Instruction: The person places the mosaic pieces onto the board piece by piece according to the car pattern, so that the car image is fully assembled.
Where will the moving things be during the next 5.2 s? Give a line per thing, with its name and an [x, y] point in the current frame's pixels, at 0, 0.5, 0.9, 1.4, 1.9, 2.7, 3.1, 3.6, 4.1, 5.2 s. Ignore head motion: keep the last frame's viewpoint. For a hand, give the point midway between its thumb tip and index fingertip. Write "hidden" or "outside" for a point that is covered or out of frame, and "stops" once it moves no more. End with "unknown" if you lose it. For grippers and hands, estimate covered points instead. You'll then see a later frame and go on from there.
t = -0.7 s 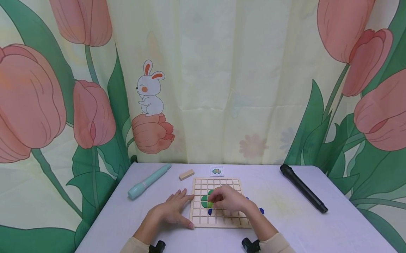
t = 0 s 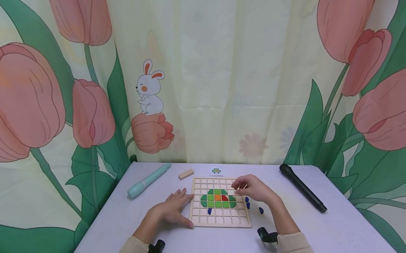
blue half-circle mosaic piece: [261, 210] [261, 210] [261, 210] [261, 210] [259, 206] [240, 198] [231, 198] [220, 203] [214, 210] [213, 212]
right hand: [235, 192] [247, 196] [254, 202] [264, 212] [262, 209] [242, 195] [233, 194] [221, 201] [216, 208] [219, 201]

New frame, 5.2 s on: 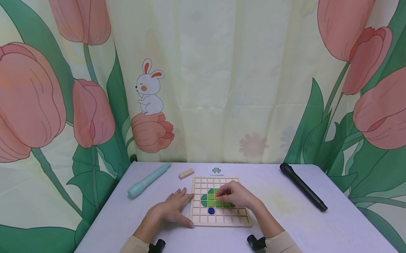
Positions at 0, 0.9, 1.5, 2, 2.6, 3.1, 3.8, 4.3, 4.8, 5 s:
blue half-circle mosaic piece: [247, 199] [247, 199] [247, 199] [247, 199] [247, 200] [242, 193] [231, 198] [225, 209] stops
right hand: [219, 200] [236, 190] [248, 196] [249, 200] [250, 200] [243, 194] [233, 199] [228, 208] [228, 212] [228, 212]

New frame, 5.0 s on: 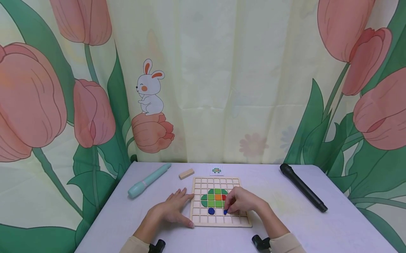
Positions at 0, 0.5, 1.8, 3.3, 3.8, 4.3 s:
blue half-circle mosaic piece: [249, 205] [249, 205] [249, 205] [250, 206] [244, 197] [241, 196]
right hand: [228, 212] [228, 212] [248, 199] [253, 209] [246, 200] [241, 199]

